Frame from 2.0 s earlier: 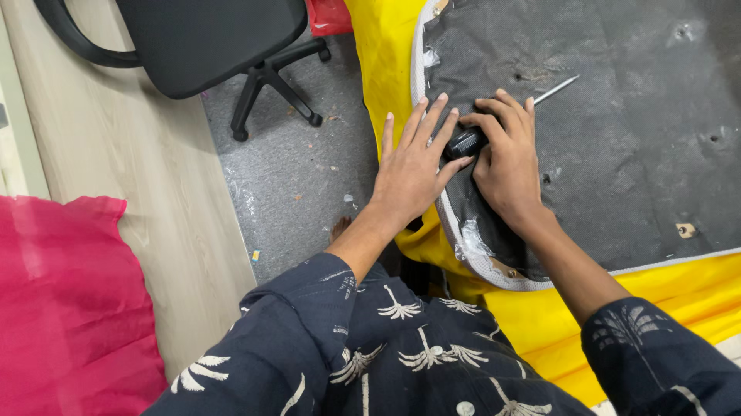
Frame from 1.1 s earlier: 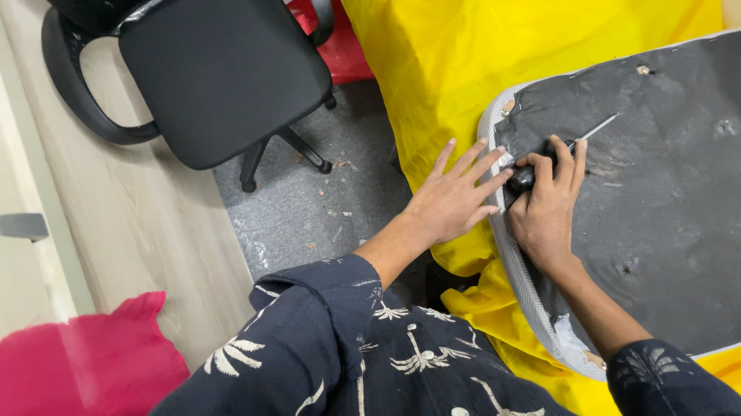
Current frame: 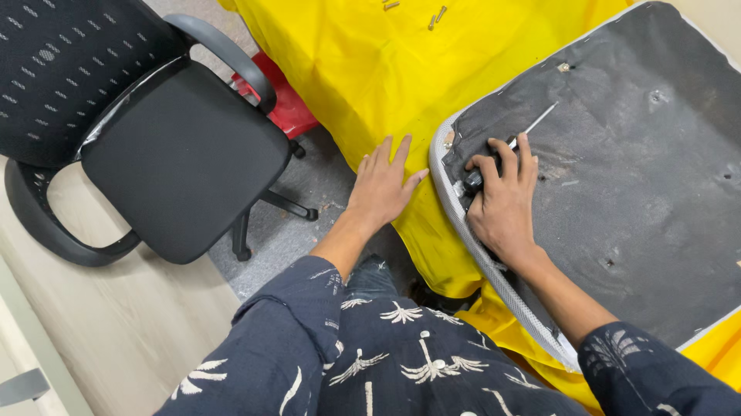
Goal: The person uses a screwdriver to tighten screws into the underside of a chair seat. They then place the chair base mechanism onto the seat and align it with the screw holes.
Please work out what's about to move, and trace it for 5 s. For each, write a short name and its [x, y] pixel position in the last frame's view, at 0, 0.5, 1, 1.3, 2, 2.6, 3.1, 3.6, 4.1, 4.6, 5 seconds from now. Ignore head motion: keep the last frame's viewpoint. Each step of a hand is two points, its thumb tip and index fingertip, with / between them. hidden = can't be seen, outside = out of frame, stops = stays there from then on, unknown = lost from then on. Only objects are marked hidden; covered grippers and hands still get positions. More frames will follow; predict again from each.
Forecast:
black-handled screwdriver: [506, 148] [515, 109] [512, 106] [511, 109] [513, 109] [516, 118] [524, 124] [525, 120] [533, 111] [540, 128] [544, 129]
metal screw: [432, 22] [432, 22] [432, 22] [432, 22] [432, 22] [432, 22] [432, 22] [434, 43] [437, 66] [450, 121] [468, 153]
left hand: [424, 174]/[406, 135] [409, 93]/[402, 65] [418, 50]/[416, 34] [423, 66]/[432, 38] [412, 90]/[423, 58] [407, 82]/[405, 63] [405, 61]/[396, 47] [415, 70]/[416, 62] [448, 75]/[445, 72] [459, 121]/[449, 114] [472, 146]/[463, 141]
right hand: [488, 192]/[473, 167] [496, 151]/[484, 124] [492, 149]/[480, 122] [485, 152]/[478, 122] [488, 150]/[482, 114] [488, 151]/[486, 120] [492, 148]/[494, 121] [492, 146]/[493, 118] [503, 145]/[501, 117] [517, 164]/[509, 137] [521, 160]/[512, 139]

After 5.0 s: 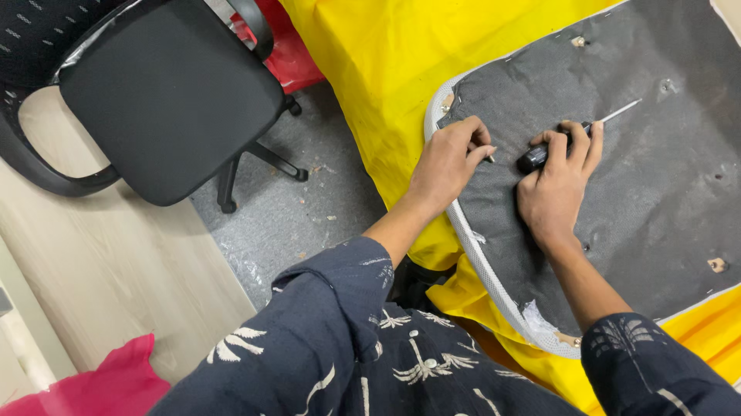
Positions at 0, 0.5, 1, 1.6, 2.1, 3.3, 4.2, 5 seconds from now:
black-handled screwdriver: [574, 135] [570, 141] [575, 135] [608, 158] [611, 172] [611, 166] [612, 169] [736, 208]
metal screw: [489, 156] [492, 162] [532, 171] [583, 216] [558, 216] [553, 194] [567, 190] outside
left hand: [494, 147]/[483, 141] [500, 148]/[482, 147] [519, 154]/[498, 151] [547, 198]/[544, 187] [527, 199]/[528, 189] [545, 187]/[524, 179] [545, 181]/[532, 174] [711, 263]/[709, 246]
right hand: [543, 166]/[537, 142] [542, 177]/[535, 149] [546, 169]/[537, 148] [578, 188]/[593, 164] [581, 201]/[596, 180] [586, 198]/[607, 167] [570, 203]/[610, 169] outside

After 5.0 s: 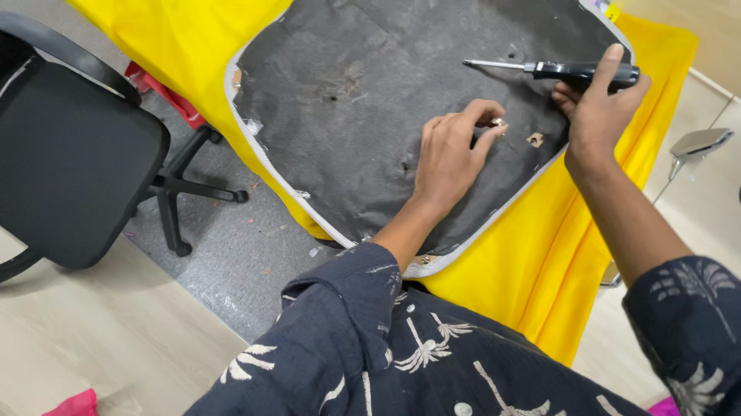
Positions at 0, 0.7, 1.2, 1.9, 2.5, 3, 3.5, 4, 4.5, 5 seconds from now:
black-handled screwdriver: [556, 70] [541, 76] [539, 75] [541, 73] [536, 73] [535, 71] [535, 71] [537, 69] [533, 73] [535, 80]
metal screw: [498, 122] [547, 140] [550, 142] [558, 138] [549, 138] [550, 137] [551, 138] [549, 140] stops
left hand: [504, 129]/[498, 113] [545, 143]/[546, 135] [556, 153]/[556, 137] [558, 153]/[563, 115] [544, 148]/[552, 118] [546, 145]/[552, 116] [545, 144]/[551, 120] [547, 144]/[549, 120] [547, 147]/[549, 117] [551, 155]/[552, 126]
right hand: [621, 43]/[612, 61] [585, 62]/[590, 75] [581, 65]/[588, 78] [585, 62]/[594, 76] [580, 63]/[590, 76] [579, 64]/[589, 75] [582, 63]/[591, 75] [585, 58]/[590, 75] [583, 62]/[588, 77] [584, 70]/[591, 84]

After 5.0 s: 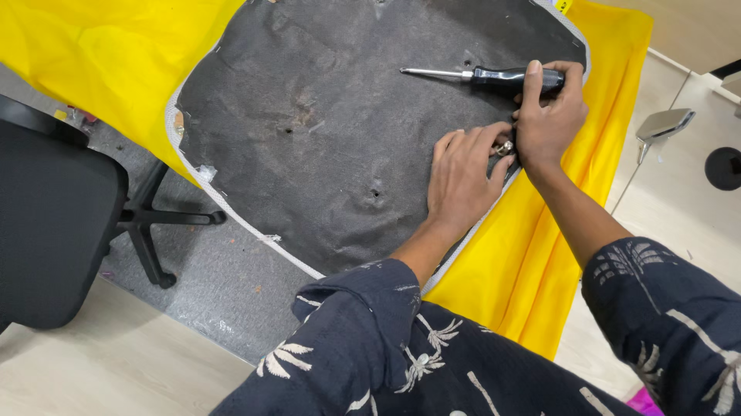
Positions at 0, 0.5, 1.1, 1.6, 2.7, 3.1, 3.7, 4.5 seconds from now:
left hand: [507, 158]/[505, 129] [500, 156]/[504, 130] [498, 156]/[501, 125] [500, 155]/[505, 128] [495, 151]/[499, 122] [499, 148]/[497, 117] [504, 154]/[503, 118] [499, 145]/[503, 114]
right hand: [534, 63]/[543, 75] [529, 63]/[537, 76] [527, 62]/[538, 76] [529, 63]/[541, 75] [527, 80]/[532, 86] [528, 72]/[536, 78] stops

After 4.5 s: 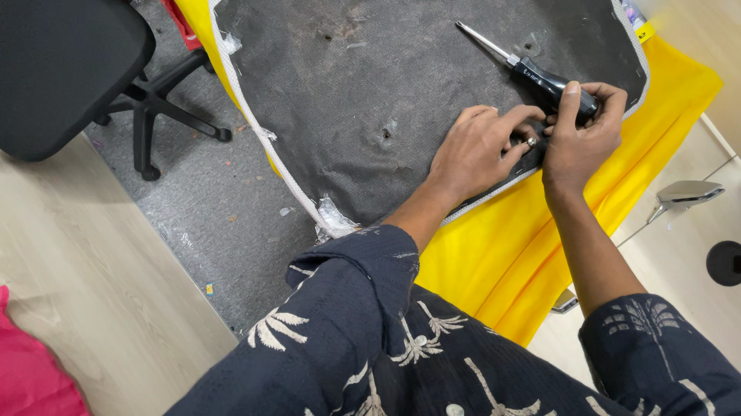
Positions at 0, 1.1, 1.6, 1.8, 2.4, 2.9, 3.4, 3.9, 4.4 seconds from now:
black-handled screwdriver: [527, 69] [532, 69] [531, 68] [531, 65] [530, 69] [527, 69] [526, 67] [536, 71] [680, 63]
left hand: [525, 146]/[539, 114] [533, 147]/[539, 110] [531, 151]/[539, 123] [535, 158]/[540, 126] [531, 145]/[539, 114] [528, 149]/[537, 118] [521, 145]/[536, 121] [533, 148]/[540, 120] [537, 155]/[532, 133]
right hand: [575, 82]/[582, 94] [579, 80]/[586, 92] [579, 79]/[582, 92] [580, 79]/[584, 91] [578, 79]/[581, 92] [576, 80]/[580, 93] [574, 80]/[580, 91] [574, 96]/[591, 85] outside

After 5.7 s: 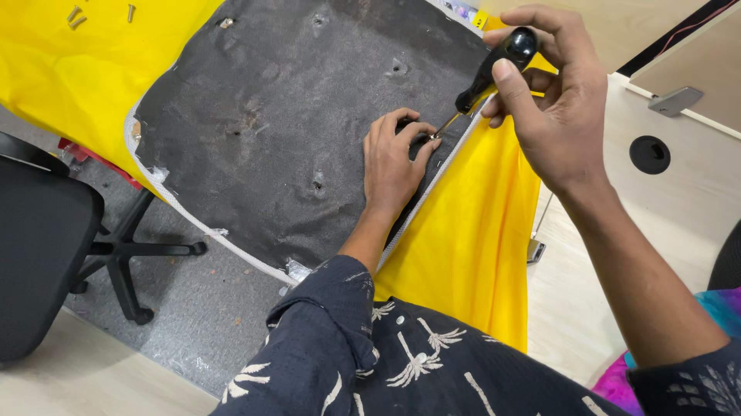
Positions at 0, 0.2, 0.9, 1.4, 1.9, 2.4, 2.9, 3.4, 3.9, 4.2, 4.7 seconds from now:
black-handled screwdriver: [480, 83] [478, 81] [478, 99] [476, 86] [472, 91] [462, 92] [460, 85] [466, 103] [459, 101] [466, 96] [458, 105]
right hand: [501, 66]/[513, 21] [497, 76]/[490, 23] [470, 89]/[504, 37] [495, 84]/[475, 48] [473, 80]/[474, 48] [459, 80]/[478, 48] [468, 78]/[469, 39] [452, 91]/[474, 48] [453, 96]/[494, 55] [478, 93]/[474, 63] [457, 97]/[500, 58]

